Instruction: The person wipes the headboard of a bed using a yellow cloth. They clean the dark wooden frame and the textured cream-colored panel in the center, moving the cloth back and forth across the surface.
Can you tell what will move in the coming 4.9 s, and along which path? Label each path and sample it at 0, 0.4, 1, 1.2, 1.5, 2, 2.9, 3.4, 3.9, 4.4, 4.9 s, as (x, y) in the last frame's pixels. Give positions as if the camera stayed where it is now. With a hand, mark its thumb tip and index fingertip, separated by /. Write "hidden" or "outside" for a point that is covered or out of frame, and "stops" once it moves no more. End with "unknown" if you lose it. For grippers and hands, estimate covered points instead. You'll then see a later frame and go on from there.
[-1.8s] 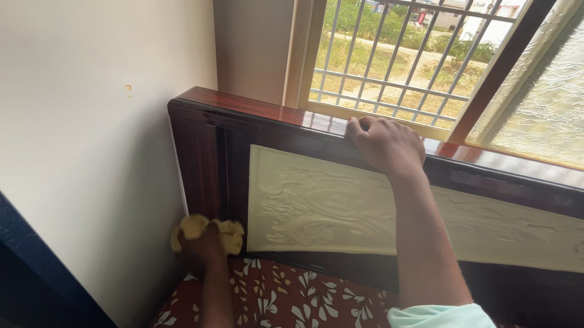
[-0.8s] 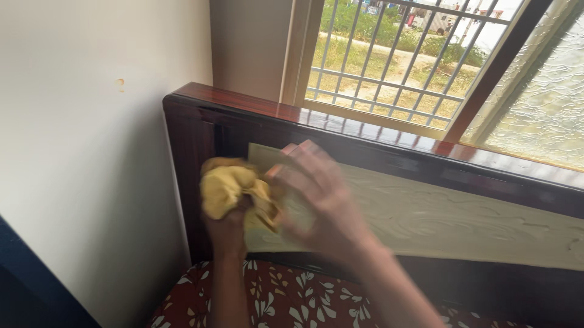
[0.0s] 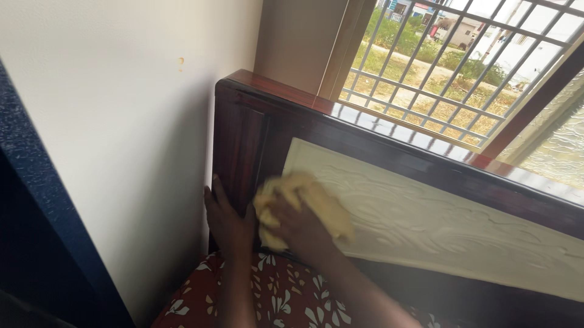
yellow cloth: (301, 208) (352, 122) (317, 121) (322, 188) (441, 236) (362, 221) (383, 269) (372, 249) (361, 250) (348, 236) (370, 184)
left hand: (255, 202)/(213, 176) (259, 204)/(211, 183) (258, 205)/(214, 183) (257, 208)/(214, 185) (256, 207)/(212, 185) (256, 210)/(209, 189) (370, 248)/(382, 242) (364, 245)/(374, 241) (361, 243)/(369, 239) (350, 239)/(348, 221) (279, 218)/(263, 193)
right hand: (286, 237)/(270, 228) (338, 129)/(350, 107) (298, 156)/(288, 132) (307, 213)/(302, 197) (410, 257)/(420, 231) (352, 250)/(343, 218) (419, 299)/(406, 256) outside outside (432, 287)/(439, 266) (344, 212)/(358, 184)

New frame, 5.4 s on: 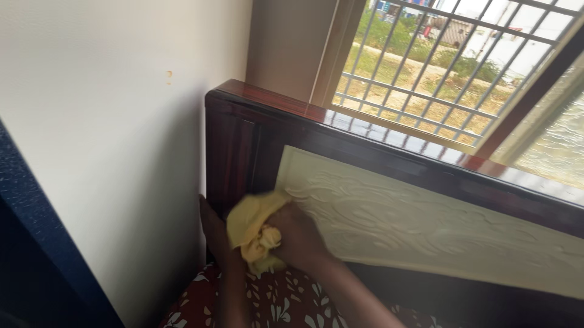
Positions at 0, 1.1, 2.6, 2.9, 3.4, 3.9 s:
yellow cloth: (258, 230) (410, 176) (342, 269) (427, 289) (381, 301) (222, 87)
left hand: (243, 210)/(201, 196) (347, 213)/(337, 189) (253, 115)/(252, 99) (257, 130)/(252, 114) (378, 292)/(371, 272) (244, 98)/(210, 76)
right hand: (262, 240)/(256, 222) (412, 194)/(424, 163) (363, 279)/(360, 263) (442, 291)/(451, 270) (383, 311)/(368, 282) (461, 252)/(479, 225)

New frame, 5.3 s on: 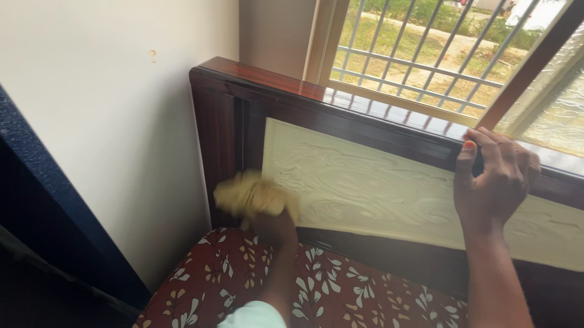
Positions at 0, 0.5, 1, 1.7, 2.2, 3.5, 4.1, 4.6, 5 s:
yellow cloth: (255, 198) (309, 191) (336, 226) (315, 181) (254, 176) (339, 194) (388, 235) (357, 203) (393, 228)
left hand: (286, 195)/(261, 191) (331, 212)/(304, 195) (360, 237)/(327, 213) (331, 215)/(329, 191) (283, 170)/(248, 164) (342, 215)/(335, 192) (389, 249)/(395, 241) (377, 227)/(381, 201) (396, 252)/(403, 219)
right hand: (472, 151)/(469, 146) (471, 144)/(469, 138) (468, 145)/(468, 138) (463, 147)/(467, 137) stops

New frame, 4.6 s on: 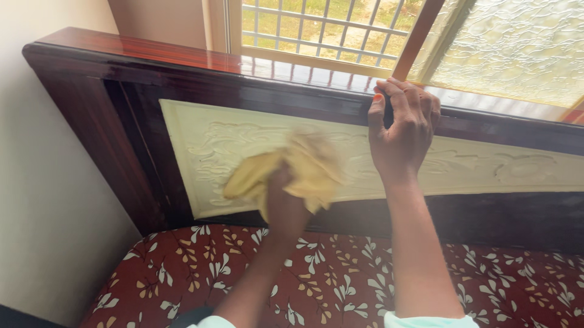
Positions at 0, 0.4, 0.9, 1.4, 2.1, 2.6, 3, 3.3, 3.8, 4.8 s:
yellow cloth: (287, 175) (327, 192) (323, 198) (324, 203) (328, 209) (326, 210) (334, 202) (291, 157) (220, 154) (263, 182)
left hand: (311, 195)/(310, 168) (333, 215)/(335, 181) (327, 216)/(326, 182) (327, 221)/(330, 185) (331, 220)/(330, 166) (328, 223)/(328, 168) (331, 210)/(328, 171) (280, 176)/(269, 143) (252, 167)/(218, 152) (282, 201)/(266, 176)

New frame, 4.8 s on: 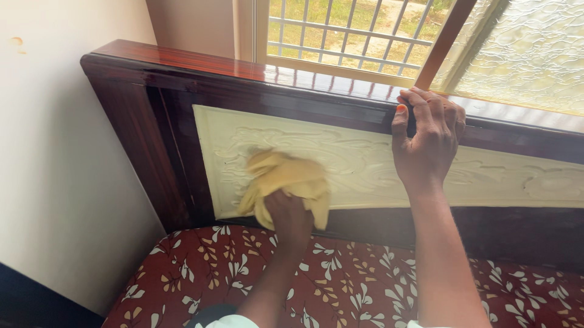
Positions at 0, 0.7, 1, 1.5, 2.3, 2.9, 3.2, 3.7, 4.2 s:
yellow cloth: (285, 185) (223, 212) (238, 188) (238, 216) (260, 225) (259, 224) (258, 225) (260, 225) (315, 236)
left hand: (302, 205)/(288, 179) (230, 198)/(207, 210) (286, 193)/(243, 179) (252, 202)/(233, 207) (260, 205)/(248, 205) (261, 207)/(238, 207) (259, 207)/(243, 208) (275, 211)/(255, 214) (341, 237)/(328, 225)

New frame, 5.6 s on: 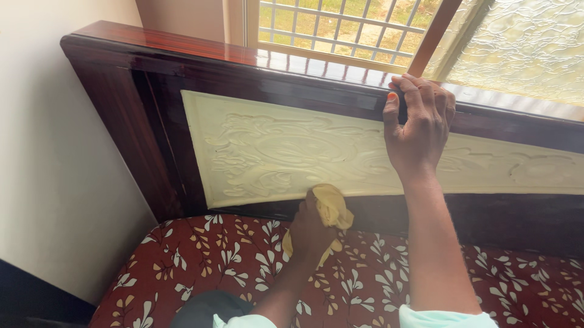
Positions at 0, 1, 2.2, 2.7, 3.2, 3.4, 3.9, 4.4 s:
yellow cloth: (321, 219) (243, 180) (269, 150) (242, 198) (192, 156) (201, 191) (294, 161) (213, 192)
left hand: (337, 232)/(315, 192) (276, 181)/(239, 173) (293, 166)/(245, 152) (249, 179)/(242, 189) (222, 155)/(185, 161) (223, 171)/(202, 180) (314, 184)/(278, 165) (229, 175)/(205, 180)

